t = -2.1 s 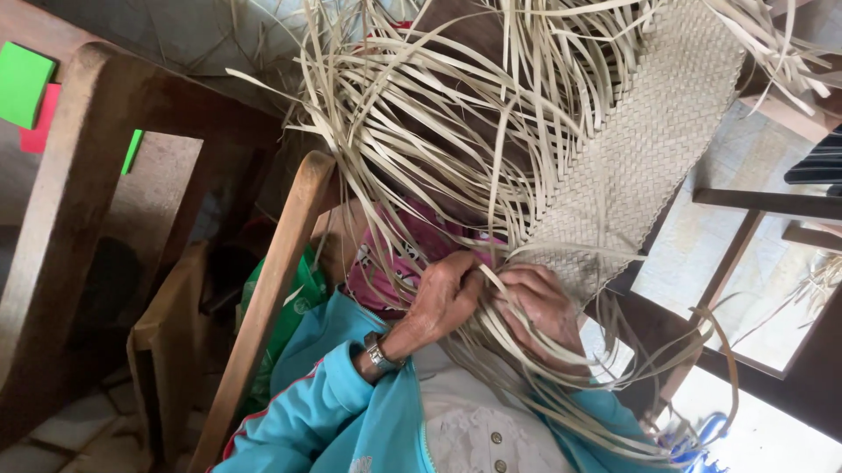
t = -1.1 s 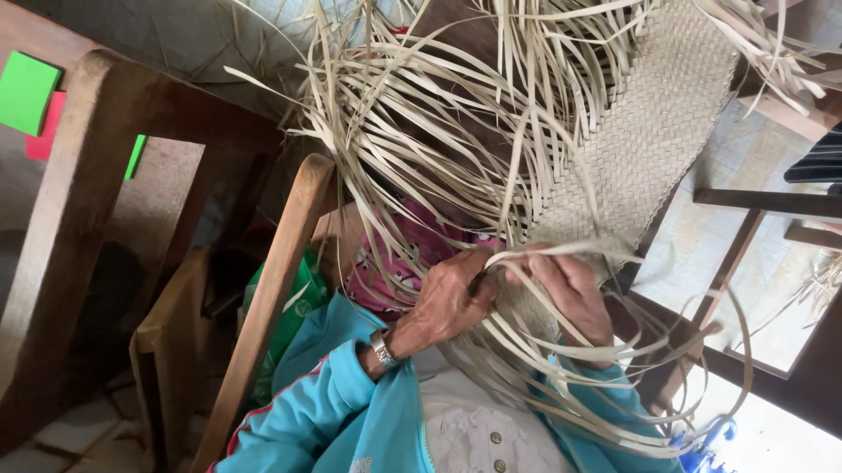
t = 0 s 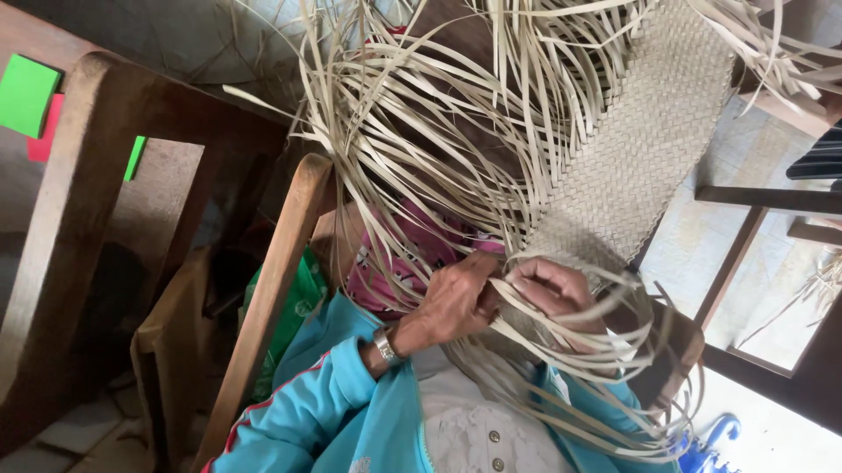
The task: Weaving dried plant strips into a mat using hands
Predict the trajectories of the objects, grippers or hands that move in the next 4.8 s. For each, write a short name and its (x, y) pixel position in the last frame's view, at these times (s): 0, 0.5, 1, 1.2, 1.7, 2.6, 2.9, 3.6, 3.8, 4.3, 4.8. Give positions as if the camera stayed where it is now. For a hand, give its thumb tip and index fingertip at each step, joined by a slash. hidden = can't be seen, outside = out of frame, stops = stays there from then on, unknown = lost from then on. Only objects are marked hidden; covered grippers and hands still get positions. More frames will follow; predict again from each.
left hand: (492, 293)/(496, 280) (481, 282)/(501, 271) (481, 288)/(498, 273) (488, 288)/(500, 268) (494, 294)/(496, 275) (487, 287)/(504, 265) (492, 278)/(502, 270) (475, 226)/(483, 221) (466, 199)/(469, 202) (495, 268)/(476, 290) (511, 275)/(506, 280)
right hand: (514, 278)/(508, 278) (511, 282)/(504, 268) (514, 310)/(514, 291) (527, 318)/(524, 301) (522, 262)/(510, 260) (501, 304)/(497, 280) (496, 308)/(493, 308) (500, 308)/(494, 315) (508, 316)/(510, 321) (533, 334)/(515, 321) (668, 357)/(563, 316)

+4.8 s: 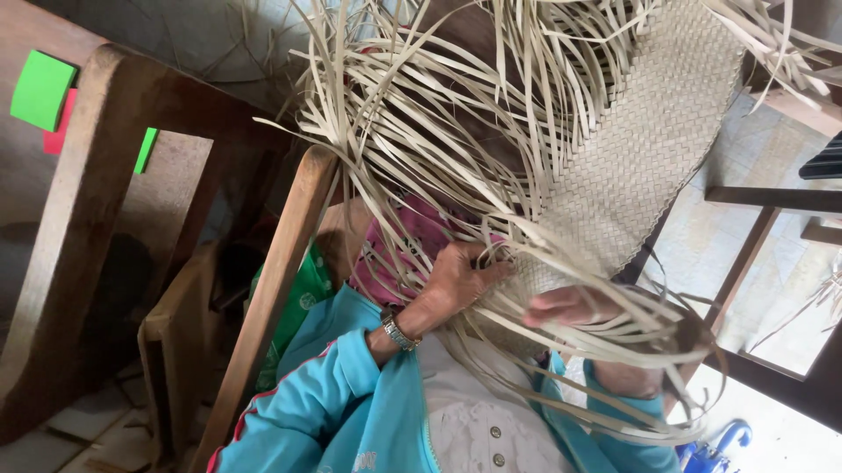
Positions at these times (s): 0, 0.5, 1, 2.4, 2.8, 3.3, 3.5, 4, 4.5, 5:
left hand: (513, 267)/(508, 272) (515, 271)/(506, 278) (508, 274)/(503, 272) (505, 263)/(503, 264) (511, 263)/(496, 264) (501, 315)/(509, 308) (466, 287)/(487, 257) (450, 274)/(462, 243) (468, 268)/(449, 278) (464, 268)/(459, 275)
right hand: (670, 351)/(564, 307) (597, 299)/(581, 269) (515, 269)/(519, 248) (598, 380)/(600, 362) (728, 359)/(721, 355) (558, 302)/(547, 294) (609, 317)/(604, 308) (554, 260)/(534, 227) (486, 363)/(477, 353) (512, 311)/(499, 301)

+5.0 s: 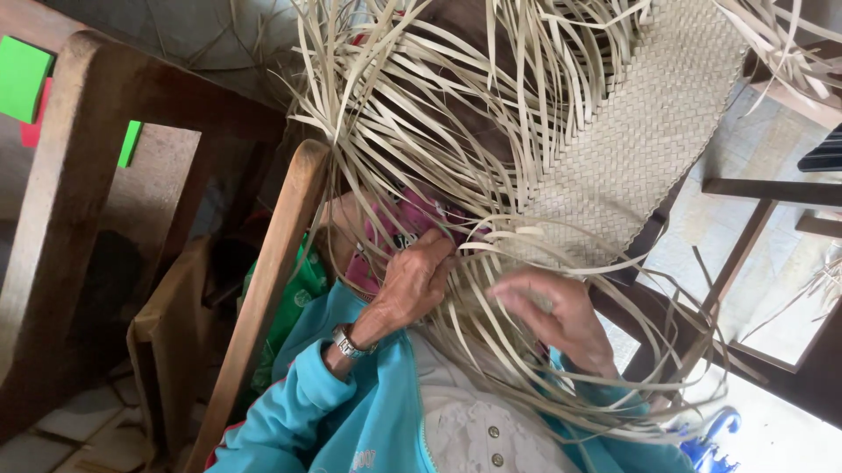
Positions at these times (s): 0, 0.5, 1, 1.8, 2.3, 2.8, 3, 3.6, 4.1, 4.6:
left hand: (452, 259)/(447, 265) (445, 263)/(447, 267) (461, 255)/(461, 263) (461, 267)/(462, 260) (457, 262)/(455, 262) (461, 254)/(467, 257) (466, 259)/(469, 254) (472, 251)/(476, 256) (476, 268)/(472, 262) (475, 254)/(478, 258)
right hand: (498, 304)/(485, 293) (459, 266)/(456, 254) (470, 286)/(465, 287) (483, 260)/(473, 260) (485, 263)/(481, 240) (469, 280)/(474, 280) (475, 302)/(485, 309) (477, 286)/(476, 281) (504, 261)/(497, 253) (481, 270)/(485, 261)

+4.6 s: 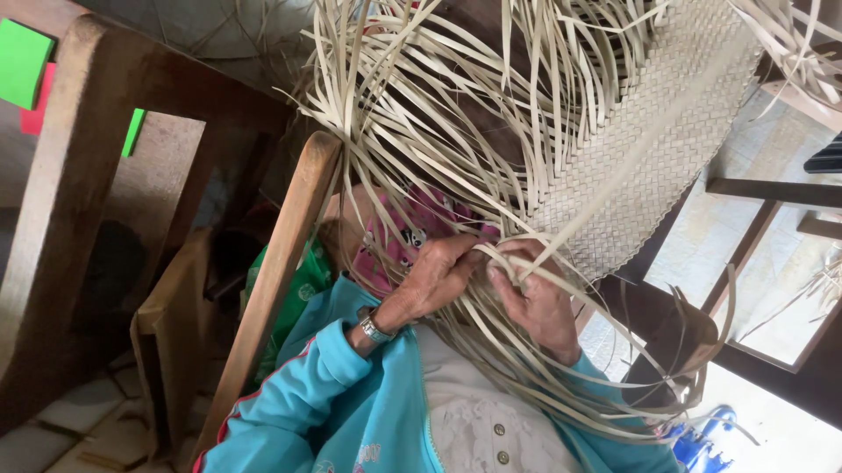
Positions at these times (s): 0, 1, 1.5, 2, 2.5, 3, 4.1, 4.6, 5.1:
left hand: (480, 254)/(483, 258) (487, 273)/(483, 261) (486, 263)/(488, 260) (493, 261)/(496, 254) (493, 263)/(496, 258) (505, 263)/(497, 261) (501, 262)/(502, 256) (487, 263)/(491, 252) (497, 254)/(493, 254)
right hand: (486, 271)/(489, 261) (503, 265)/(503, 260) (502, 257)/(506, 238) (502, 291)/(506, 287) (518, 282)/(520, 281) (521, 265)/(518, 255) (510, 279)/(505, 262) (627, 311)/(568, 308) (663, 327)/(652, 319)

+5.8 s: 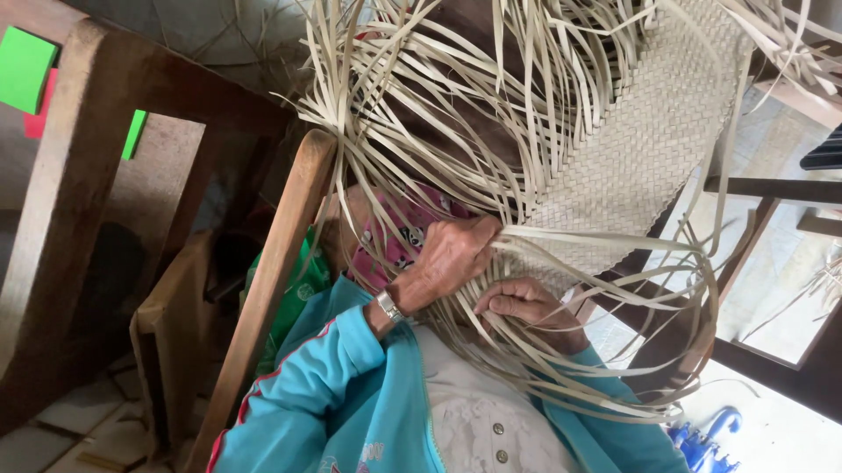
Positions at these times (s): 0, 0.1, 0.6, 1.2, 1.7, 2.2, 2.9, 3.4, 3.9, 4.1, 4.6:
left hand: (489, 245)/(486, 244) (491, 236)/(486, 236) (495, 185)/(490, 187) (482, 137)/(464, 132) (473, 250)/(446, 231) (471, 260)/(461, 259) (510, 279)/(519, 261) (534, 277)/(536, 261) (521, 272)/(511, 262) (507, 269)/(503, 252) (229, 215)/(207, 198)
right hand: (487, 290)/(476, 298) (487, 287)/(477, 296) (490, 282)/(481, 289) (491, 300)/(476, 293) (511, 288)/(510, 243) (503, 249)/(496, 231) (513, 248)/(521, 247) (627, 325)/(607, 323) outside/(838, 350) (632, 236)/(624, 230) (592, 215)/(583, 208)

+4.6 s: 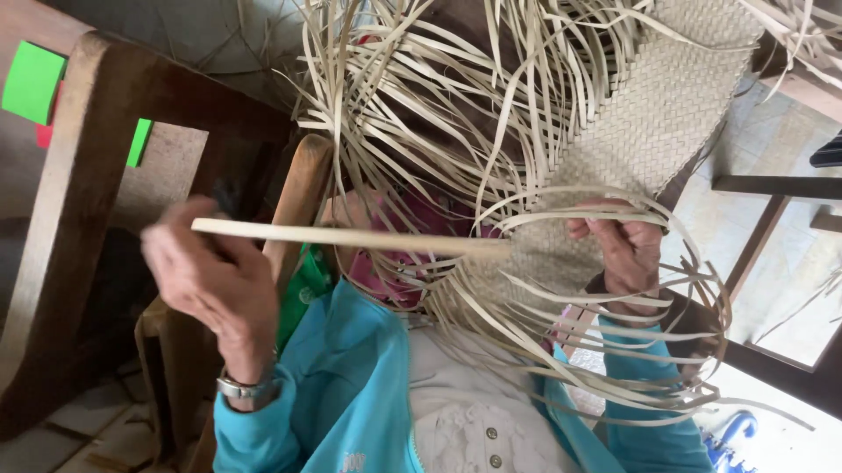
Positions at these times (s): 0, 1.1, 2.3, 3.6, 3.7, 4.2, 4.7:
partly woven straw mat with loose strips: (591, 172) (591, 168) (593, 165) (599, 168) (601, 168) (601, 164) (603, 156)
left hand: (227, 219)/(204, 202) (459, 255)/(458, 252) (472, 218)/(487, 211) (524, 188)/(514, 190) (520, 189)/(513, 190) (515, 207)/(509, 194) (516, 209)/(533, 174)
right hand: (589, 214)/(580, 207) (580, 218)/(574, 210) (580, 183)/(581, 174) (606, 149)/(612, 132) (609, 138)/(621, 107) (607, 134)/(631, 93) (606, 129)/(630, 87)

